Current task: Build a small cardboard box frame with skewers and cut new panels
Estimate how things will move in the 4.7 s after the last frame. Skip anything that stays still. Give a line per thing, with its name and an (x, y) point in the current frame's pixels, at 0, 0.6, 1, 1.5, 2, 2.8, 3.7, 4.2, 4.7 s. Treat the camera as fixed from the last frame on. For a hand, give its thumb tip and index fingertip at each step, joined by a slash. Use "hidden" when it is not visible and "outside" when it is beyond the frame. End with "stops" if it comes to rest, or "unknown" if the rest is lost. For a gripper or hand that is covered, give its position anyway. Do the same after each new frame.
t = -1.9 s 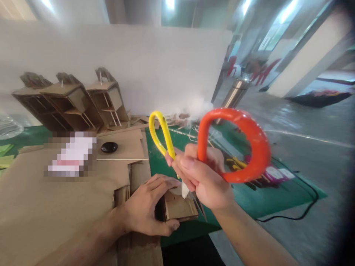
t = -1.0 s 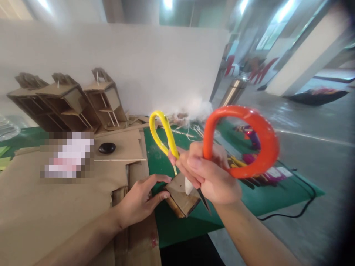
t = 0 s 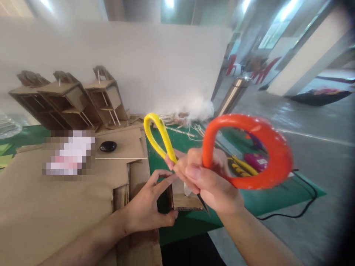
scissors with red and yellow handles: (193, 168) (191, 167) (193, 166) (191, 168) (193, 169) (187, 158) (179, 158) (177, 157) (175, 157)
small cardboard box: (183, 197) (186, 198) (180, 200) (185, 199) (188, 205) stops
left hand: (171, 213)/(181, 176) (182, 209)/(181, 179) (192, 238)/(179, 180) (186, 221)/(181, 179) (185, 222)/(184, 178) (183, 219)/(188, 191) (183, 218)/(187, 189) (183, 218)/(186, 190) (184, 219)/(185, 192)
right hand: (185, 167)/(206, 183) (185, 165)/(209, 177) (183, 155)/(204, 179) (186, 168)/(205, 181) (189, 172)/(211, 184) (185, 145)/(201, 166) (186, 130)/(176, 154) (189, 126)/(179, 158) (180, 126)/(166, 138)

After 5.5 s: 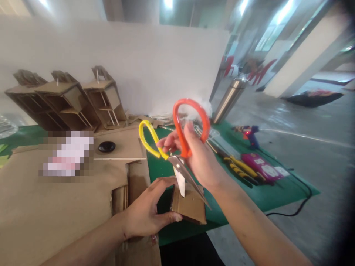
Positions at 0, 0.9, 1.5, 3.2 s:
scissors with red and yellow handles: (176, 157) (189, 168) (196, 168) (198, 171)
small cardboard box: (187, 205) (192, 211) (182, 209) (178, 198)
left hand: (181, 218)/(179, 183) (182, 225)/(190, 196) (184, 231)/(181, 194) (179, 217)/(174, 174)
right hand: (190, 120)/(169, 148) (203, 129)/(195, 168) (236, 126)/(209, 169) (238, 144)/(213, 188)

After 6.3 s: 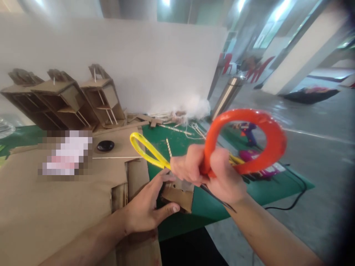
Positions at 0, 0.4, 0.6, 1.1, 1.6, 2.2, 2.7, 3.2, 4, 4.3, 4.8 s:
scissors with red and yellow handles: (193, 168) (184, 167) (181, 167) (176, 173) (175, 176) (180, 178) (186, 177) (202, 183) (187, 180) (196, 185) (194, 185)
small cardboard box: (177, 194) (174, 195) (175, 194) (175, 201) (176, 208) (177, 206) (179, 204) (178, 200) (177, 210) (178, 204) (173, 204)
left hand: (181, 211)/(178, 181) (179, 215)/(174, 174) (174, 212)/(171, 174) (169, 218)/(176, 184) (175, 227)/(179, 189) (179, 226)/(178, 183) (181, 226)/(176, 182) (182, 224)/(172, 190) (174, 230)/(177, 195) (180, 227)/(175, 186) (180, 238)/(176, 183)

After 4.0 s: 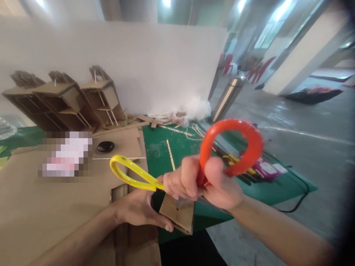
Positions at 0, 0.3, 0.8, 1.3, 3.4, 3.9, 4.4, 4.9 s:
scissors with red and yellow handles: (186, 183) (195, 188) (193, 188) (187, 188) (232, 162) (229, 170) (221, 168) (215, 166)
small cardboard box: (177, 212) (178, 206) (173, 206) (169, 207) (174, 193) (174, 193) (171, 187) (168, 183)
left hand: (174, 232)/(177, 197) (180, 229)/(175, 187) (180, 241)/(176, 184) (175, 227)/(177, 184) (173, 211)/(172, 178) (171, 209)/(173, 174) (170, 201)/(167, 171) (156, 172)/(162, 166)
right hand: (219, 164)/(201, 196) (224, 186)/(200, 211) (221, 188)/(200, 213) (213, 189)/(189, 209) (222, 143)/(230, 163) (209, 175)/(218, 178) unknown

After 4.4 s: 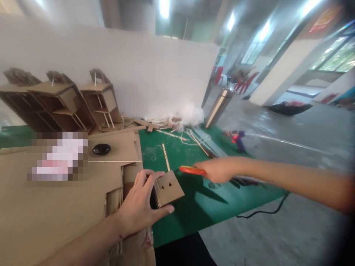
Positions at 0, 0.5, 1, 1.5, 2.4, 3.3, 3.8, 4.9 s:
scissors with red and yellow handles: (214, 171) (208, 170) (204, 167) stops
small cardboard box: (168, 190) (164, 186) (153, 166) (159, 165) (164, 172) (156, 168) (154, 173) (166, 194)
left hand: (166, 204)/(164, 175) (153, 175)/(159, 169) (142, 161)/(146, 165) (156, 174)/(158, 163) (158, 171)/(155, 171) (152, 172)/(147, 160) (146, 171)/(144, 155) (169, 218)/(166, 176)

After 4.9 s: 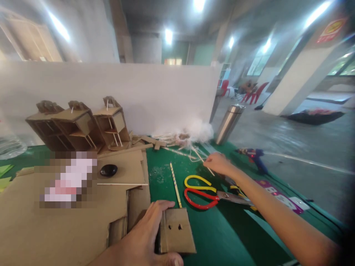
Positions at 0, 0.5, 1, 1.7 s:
short wooden stick: (203, 161) (209, 156) (229, 169) (197, 157)
left hand: outside/(175, 206) (180, 265)/(175, 207) (177, 262)/(175, 208) (182, 263)/(174, 205)
right hand: (205, 163)/(208, 168) (227, 163)/(225, 166) (248, 169)/(243, 166) (195, 166)/(195, 162)

